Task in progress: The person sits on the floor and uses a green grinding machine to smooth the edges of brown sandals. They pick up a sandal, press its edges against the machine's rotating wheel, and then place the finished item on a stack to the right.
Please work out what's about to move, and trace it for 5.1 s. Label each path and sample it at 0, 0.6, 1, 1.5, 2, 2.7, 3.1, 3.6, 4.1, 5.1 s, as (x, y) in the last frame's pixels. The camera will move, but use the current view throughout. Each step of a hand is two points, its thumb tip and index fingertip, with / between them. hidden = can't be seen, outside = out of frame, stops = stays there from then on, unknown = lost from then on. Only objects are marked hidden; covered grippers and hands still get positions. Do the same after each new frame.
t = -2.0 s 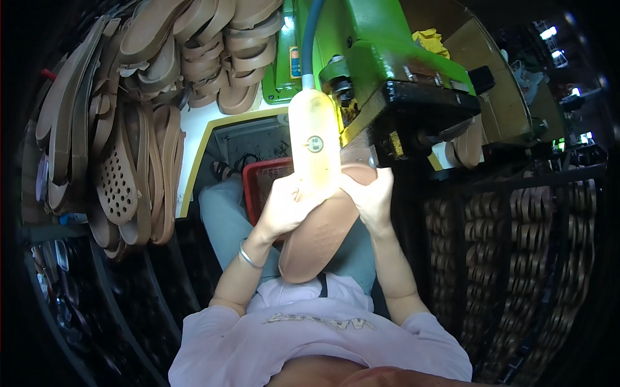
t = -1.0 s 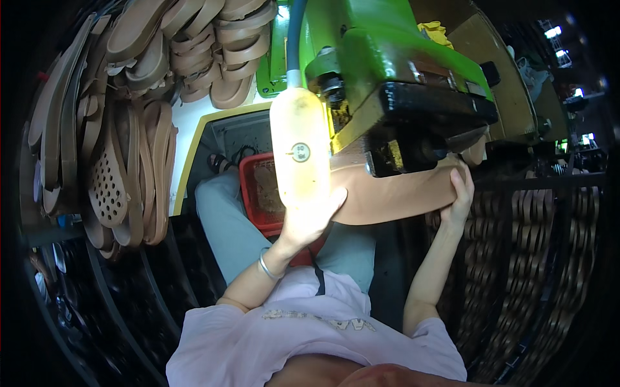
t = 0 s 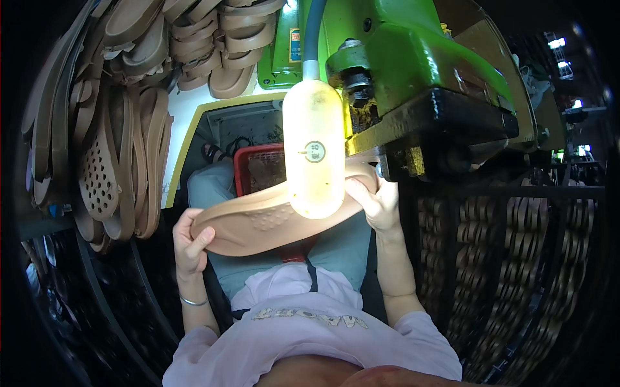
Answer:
brown sandal sole: (286, 215) (328, 221) (477, 113) (461, 94) (457, 98) (462, 97) (462, 97) hidden hidden hidden
brown sandal sole: hidden hidden (389, 8) (389, 8) (383, 8) (352, 196) (333, 223) (337, 222) (386, 191) (293, 217)
left hand: (213, 230)/(209, 218) (312, 263)/(310, 249) (322, 189)/(319, 179) (370, 62)/(367, 63) (368, 29)/(343, 27) (333, 185)/(332, 165) (340, 200)/(338, 181) (325, 194)/(321, 172) (332, 199)/(331, 174) (238, 241)/(232, 223)
right hand: (344, 184)/(353, 160) (338, 196)/(357, 162) (486, 160)/(492, 148) (506, 110)/(503, 107) (455, 60)/(465, 58) (368, 226)/(371, 217) (327, 268)/(326, 252) (345, 272)/(347, 257) (455, 178)/(457, 166) (357, 173)/(360, 147)

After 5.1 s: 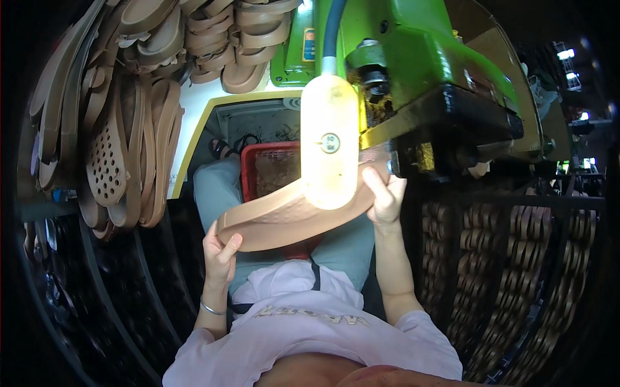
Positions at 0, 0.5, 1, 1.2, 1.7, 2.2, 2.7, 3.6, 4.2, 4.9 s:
brown sandal sole: (300, 213) (323, 202) (328, 200) (305, 205) (321, 218) (349, 219) (370, 197) (310, 216) (465, 161) (483, 182)
left hand: (244, 235)/(239, 217) (292, 225)/(288, 199) (302, 202)/(300, 175) (267, 214)/(266, 188) (321, 215)/(318, 195) (329, 195)/(324, 171) (308, 194)/(302, 170) (280, 248)/(275, 236) (335, 235)/(339, 226) (329, 216)/(329, 218)
right hand: (366, 172)/(370, 147) (388, 156)/(395, 148) (417, 154)/(414, 150) (389, 167)/(391, 158) (346, 170)/(356, 152) (355, 266)/(359, 250) (437, 185)/(441, 171) (332, 185)/(346, 160) (510, 203)/(510, 197) (526, 162)/(524, 157)

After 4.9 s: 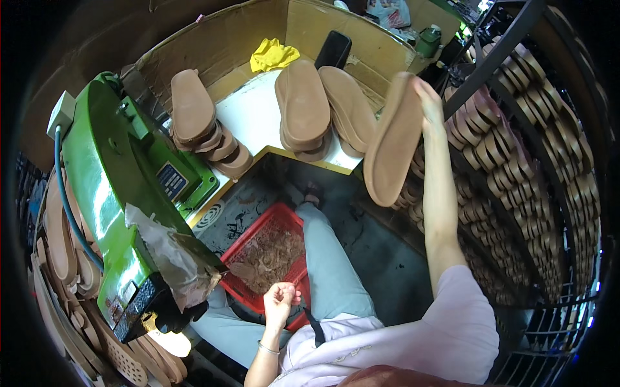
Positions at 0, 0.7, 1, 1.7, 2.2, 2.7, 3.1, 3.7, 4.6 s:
brown sandal sole: (394, 138) (350, 101) stops
brown sandal sole: (192, 104) (192, 104) (192, 104) (319, 251) (293, 313) (286, 303) (269, 303) (286, 289) (233, 309)
left hand: (291, 286)/(293, 286) (283, 288)/(285, 287) (281, 283)/(283, 280) (285, 306)/(275, 298) (262, 328)/(245, 314) (268, 300)/(258, 290) (259, 273)/(251, 272) (256, 294)/(245, 278) (225, 331)/(214, 317)
right hand: (414, 81)/(409, 77) (357, 105)/(361, 84) (228, 134)/(240, 124) (343, 245)/(345, 229) (323, 291)/(318, 274) (327, 314)/(317, 297) (296, 335)/(282, 321) (356, 280)/(357, 263) (290, 232)/(287, 208)

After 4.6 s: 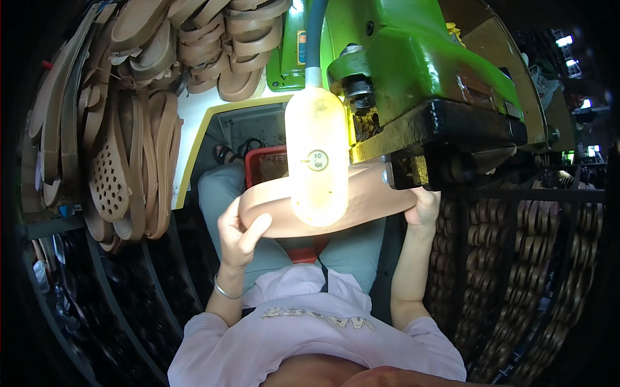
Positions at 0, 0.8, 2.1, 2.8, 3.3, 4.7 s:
brown sandal sole: (329, 203) (344, 220) (292, 212) (378, 219) (487, 97) (481, 104)
brown sandal sole: (368, 14) (368, 14) (368, 14) (368, 14) (368, 14) (345, 225)
left hand: (268, 217)/(263, 196) (332, 192)/(328, 173) (223, 216)/(217, 197) (318, 251)/(318, 234) (337, 222)/(339, 216) (342, 206)/(339, 195)
right hand: (408, 176)/(415, 156) (339, 219)/(353, 192) (368, 183)/(372, 157) (412, 181)/(422, 161) (466, 126)/(475, 131) (356, 261)/(359, 242)

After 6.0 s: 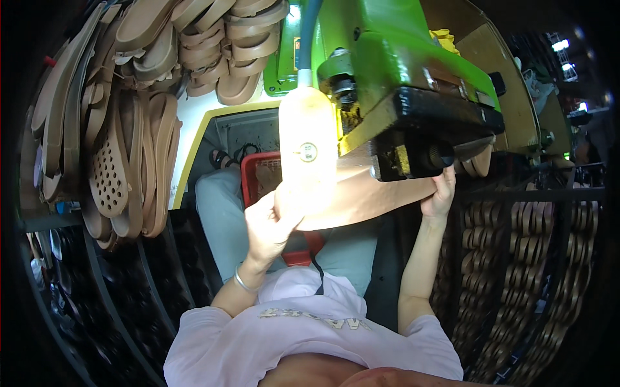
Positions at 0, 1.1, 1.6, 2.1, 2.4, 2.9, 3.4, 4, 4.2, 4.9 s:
brown sandal sole: (356, 196) (360, 193) (312, 217) (321, 227) (345, 222) (385, 201) (326, 207) (347, 199) (386, 188) (297, 208)
left hand: (301, 207)/(298, 191) (298, 204)/(298, 182) (244, 242)/(244, 224) (317, 216)/(316, 193) (331, 197)/(328, 185) (331, 199)/(327, 175) (256, 211)/(254, 192) (287, 213)/(280, 197) (323, 189)/(319, 177) (217, 198)/(218, 185)
right hand: (434, 169)/(436, 153) (434, 167)/(434, 158) (386, 182)/(391, 162) (344, 176)/(354, 157) (336, 268)/(339, 244) (449, 196)/(447, 187) (407, 161)/(405, 149) (426, 147)/(428, 137) (454, 140)/(452, 130) (385, 177)/(385, 160)

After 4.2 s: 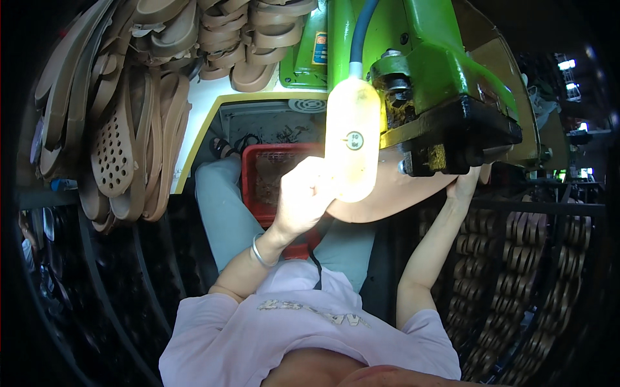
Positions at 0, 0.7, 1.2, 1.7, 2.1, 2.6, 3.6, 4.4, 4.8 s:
brown sandal sole: (389, 189) (308, 198) (294, 210) (323, 224) (340, 217) (311, 213) (358, 198) (347, 205) (353, 208)
left hand: (337, 182)/(334, 170) (227, 183)/(228, 170) (218, 223)/(212, 215) (321, 240)/(313, 211) (343, 205)/(337, 177) (300, 209)/(281, 188) (287, 205)/(286, 194) (287, 180)/(300, 177) (292, 180)/(305, 180)
right hand: (461, 148)/(460, 138) (396, 177)/(396, 160) (356, 181)/(360, 168) (341, 190)/(354, 175) (377, 184)/(390, 174) (318, 187)/(341, 184) (426, 206)/(425, 196) (424, 212)/(400, 209) (427, 217)/(405, 214)

